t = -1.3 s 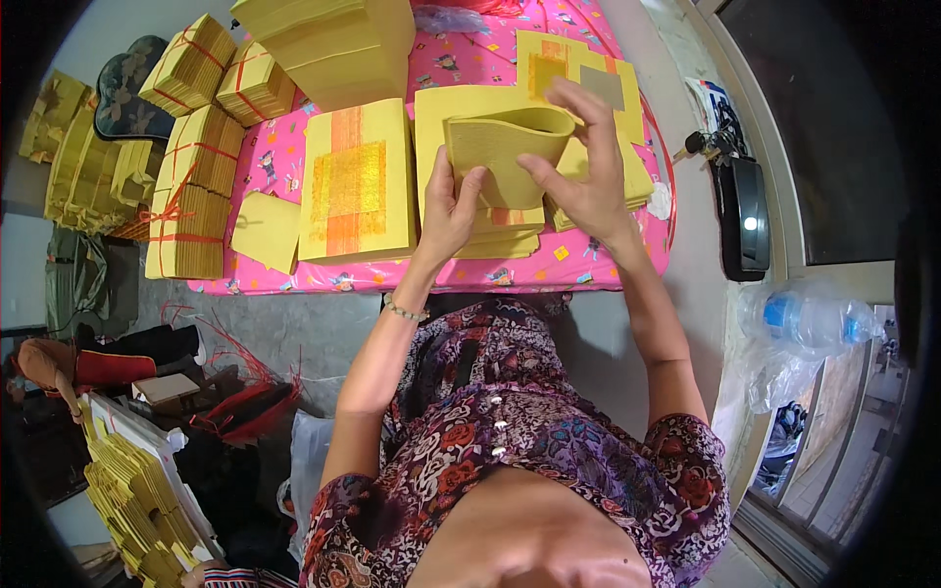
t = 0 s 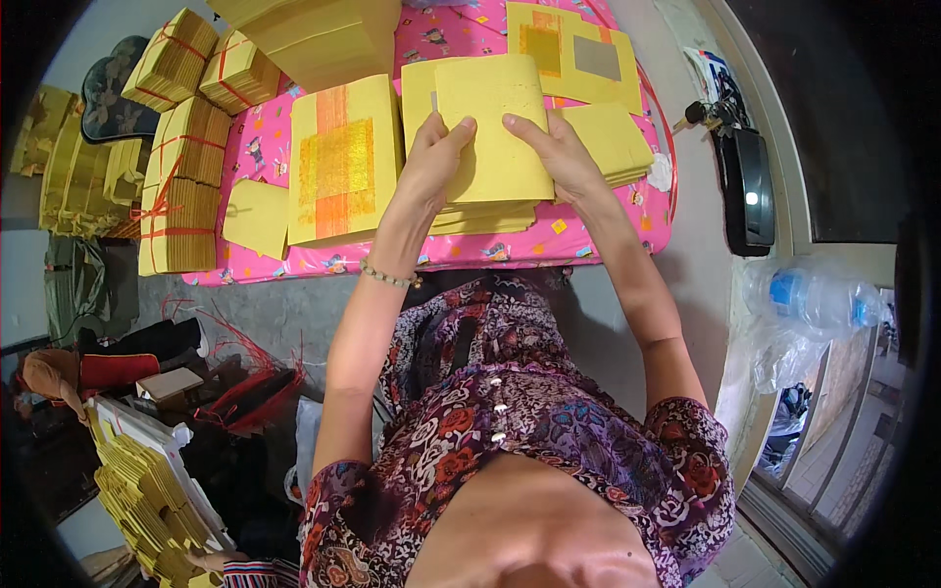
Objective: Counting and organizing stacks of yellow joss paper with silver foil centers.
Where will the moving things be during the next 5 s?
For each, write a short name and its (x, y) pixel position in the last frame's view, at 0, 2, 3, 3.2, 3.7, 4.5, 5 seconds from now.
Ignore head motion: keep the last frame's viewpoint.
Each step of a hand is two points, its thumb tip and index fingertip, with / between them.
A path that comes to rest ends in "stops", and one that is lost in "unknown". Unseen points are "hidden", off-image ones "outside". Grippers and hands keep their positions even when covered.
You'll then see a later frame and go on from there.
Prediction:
folded bundle of yellow joss paper: (493, 129) (496, 176) (526, 130) (529, 126) (535, 122) (590, 137) (586, 146)
left hand: (472, 118)/(474, 112) (474, 165)/(476, 134) (505, 113)/(510, 106) (506, 107)/(509, 103) (511, 103)/(512, 96) (576, 119)/(562, 102) (570, 131)/(562, 108)
right hand: (506, 119)/(500, 113) (555, 131)/(542, 140) (557, 150)/(549, 167) (559, 156)/(550, 168) (558, 181)/(549, 191) (622, 144)/(629, 141) (617, 150)/(621, 149)

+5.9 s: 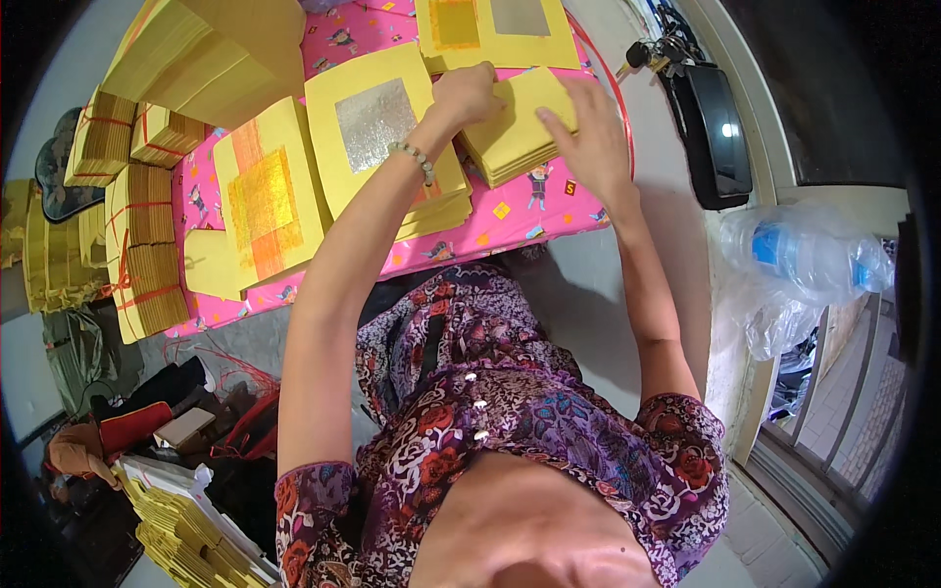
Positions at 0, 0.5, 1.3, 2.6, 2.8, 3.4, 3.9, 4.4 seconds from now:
folded bundle of yellow joss paper: (518, 116) (505, 119) (493, 119) stops
bundle of silver-foil yellow joss paper: (378, 125) (378, 125) (391, 119) (392, 119) (391, 119) (333, 101) (374, 128) (424, 130)
left hand: (502, 107)/(486, 83) (498, 92)/(489, 61) (402, 213)/(392, 182) (402, 208)/(394, 184) (415, 210)/(394, 183) (291, 176)/(281, 171) (298, 173)/(278, 146) (390, 152)/(394, 118)

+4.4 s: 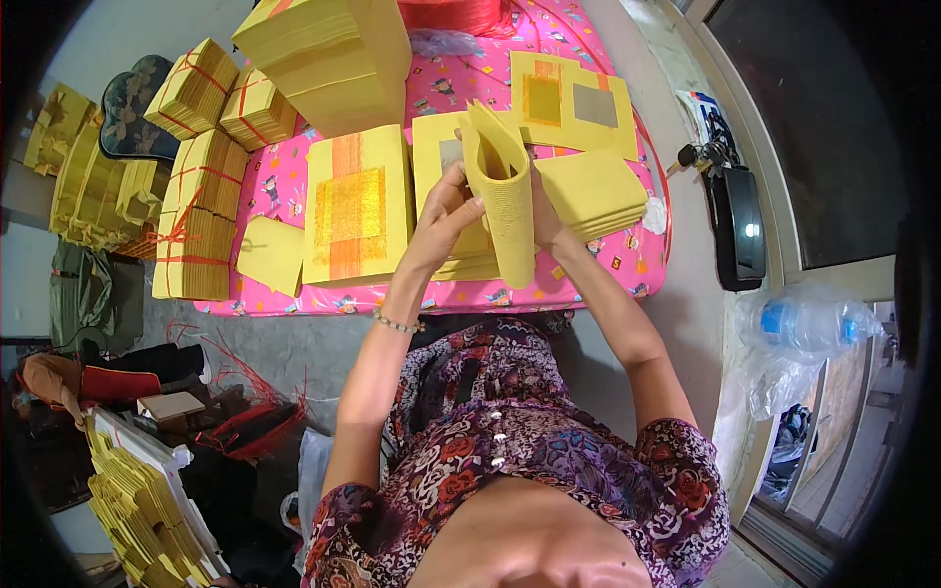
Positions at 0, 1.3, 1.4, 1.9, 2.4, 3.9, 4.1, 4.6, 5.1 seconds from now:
bundle of silver-foil yellow joss paper: (503, 188) (499, 200) (510, 196) (526, 166) (511, 202) (474, 209) (474, 211) (475, 197) (480, 196)
left hand: (487, 197)/(492, 170) (468, 199)/(465, 153) (472, 197)/(454, 144) (456, 228)/(464, 212) (482, 273)/(442, 210) (474, 204)/(465, 203) (476, 207)/(471, 203) (488, 216)/(481, 205) (492, 220)/(485, 207)
right hand: (504, 156)/(468, 136) (521, 216)/(529, 169) (521, 220)/(531, 172) (551, 187)/(535, 158) (556, 187)/(535, 183) (484, 228)/(500, 173) (488, 222)/(494, 178) (496, 230)/(502, 182) (502, 232)/(506, 186)

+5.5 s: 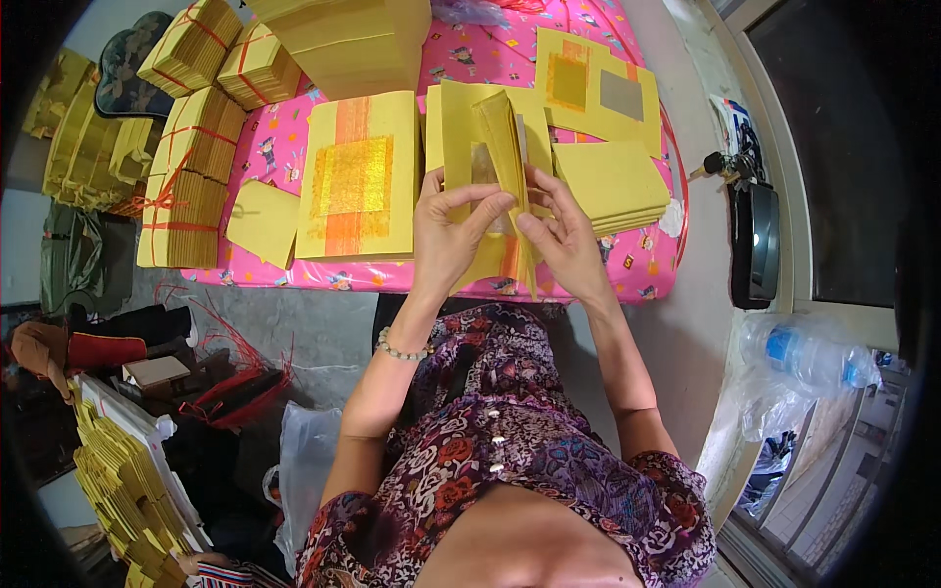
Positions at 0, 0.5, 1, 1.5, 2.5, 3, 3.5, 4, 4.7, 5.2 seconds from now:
bundle of silver-foil yellow joss paper: (494, 176) (494, 191) (486, 188) (480, 185) (471, 169) (438, 152) (434, 140) (474, 114) (500, 133) (504, 143)
single silver-foil yellow joss sheet: hidden (528, 180) (531, 158) (520, 182) (518, 121) (564, 86) (633, 63) (632, 102) stops
left hand: (508, 204)/(502, 192) (478, 176)/(474, 184) (480, 170)/(478, 172) (456, 166)/(458, 174) (420, 158)/(424, 137) (369, 150)/(360, 124) (360, 135)/(350, 103) (394, 117)/(394, 97) (436, 143)/(416, 111) (443, 170)/(429, 153)
right hand: (520, 218)/(527, 171) (555, 175)/(561, 138) (509, 206)/(520, 159) (531, 179)/(524, 171) (524, 132)/(538, 120) (649, 100)/(638, 87) (689, 90)/(682, 72) (562, 130)/(536, 111) (557, 155)/(555, 133) (546, 180)/(553, 160)

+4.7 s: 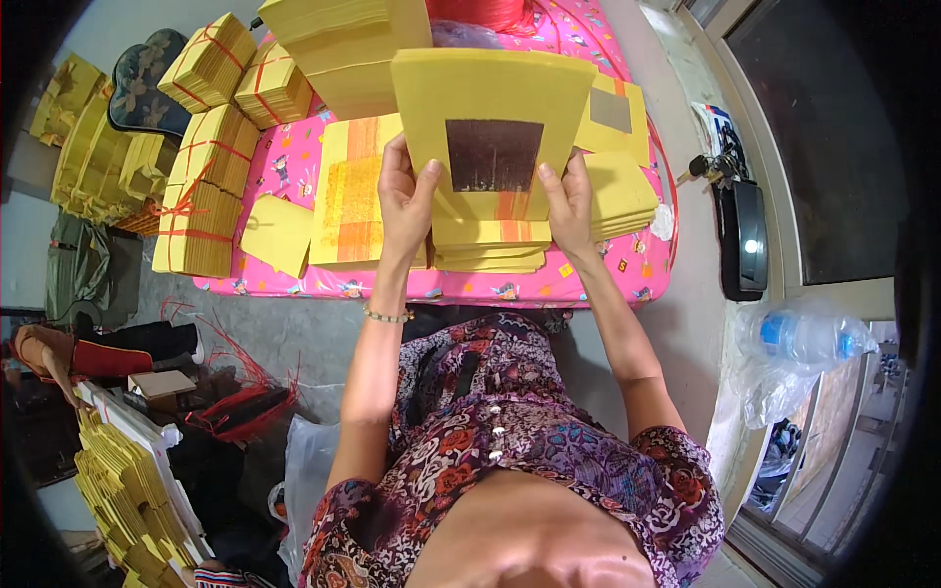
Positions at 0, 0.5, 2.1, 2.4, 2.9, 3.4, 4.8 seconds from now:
bundle of silver-foil yellow joss paper: (493, 147) (496, 156) (509, 186) (482, 174) (478, 147) (476, 151) (492, 176)
left hand: (436, 157)/(418, 130) (442, 182)/(430, 167) (481, 213)/(503, 213) (476, 199)/(507, 209) (395, 162)/(393, 139) (414, 169)/(400, 143) (475, 177)/(457, 149)
right hand: (545, 164)/(542, 145) (537, 189)/(542, 170) (555, 118)/(551, 89) (557, 125)/(550, 106) (559, 123)/(555, 106) (557, 136)/(553, 117) (498, 204)/(510, 153)

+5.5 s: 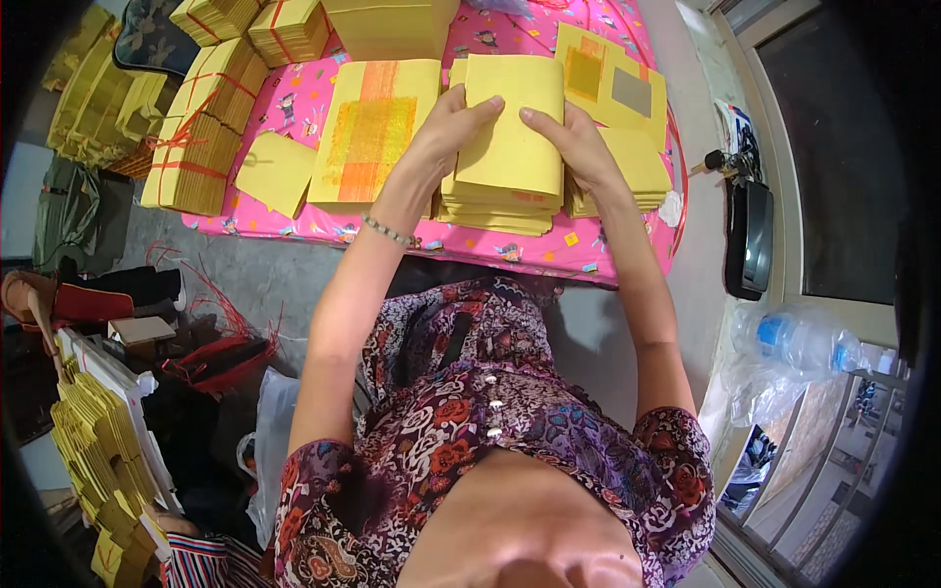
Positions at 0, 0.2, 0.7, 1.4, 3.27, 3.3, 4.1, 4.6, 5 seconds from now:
bundle of silver-foil yellow joss paper: (510, 128) (510, 130) (512, 123) (519, 114) (495, 150) (494, 148) (482, 132) (501, 140) (517, 169)
left hand: (501, 99)/(497, 93) (501, 100)/(501, 101) (504, 98)/(504, 96) (502, 112)/(495, 81) (480, 129)/(479, 110) (479, 129)/(480, 111) (468, 117)/(463, 100) (486, 126)/(481, 101) (508, 148)/(506, 120)
right hand: (523, 114)/(522, 104) (527, 113)/(517, 111) (527, 112)/(520, 103) (529, 134)/(537, 96) (530, 128)/(524, 139) (528, 130)/(524, 142) (518, 172)/(515, 174) (551, 135)/(543, 138) (572, 128)/(563, 133)

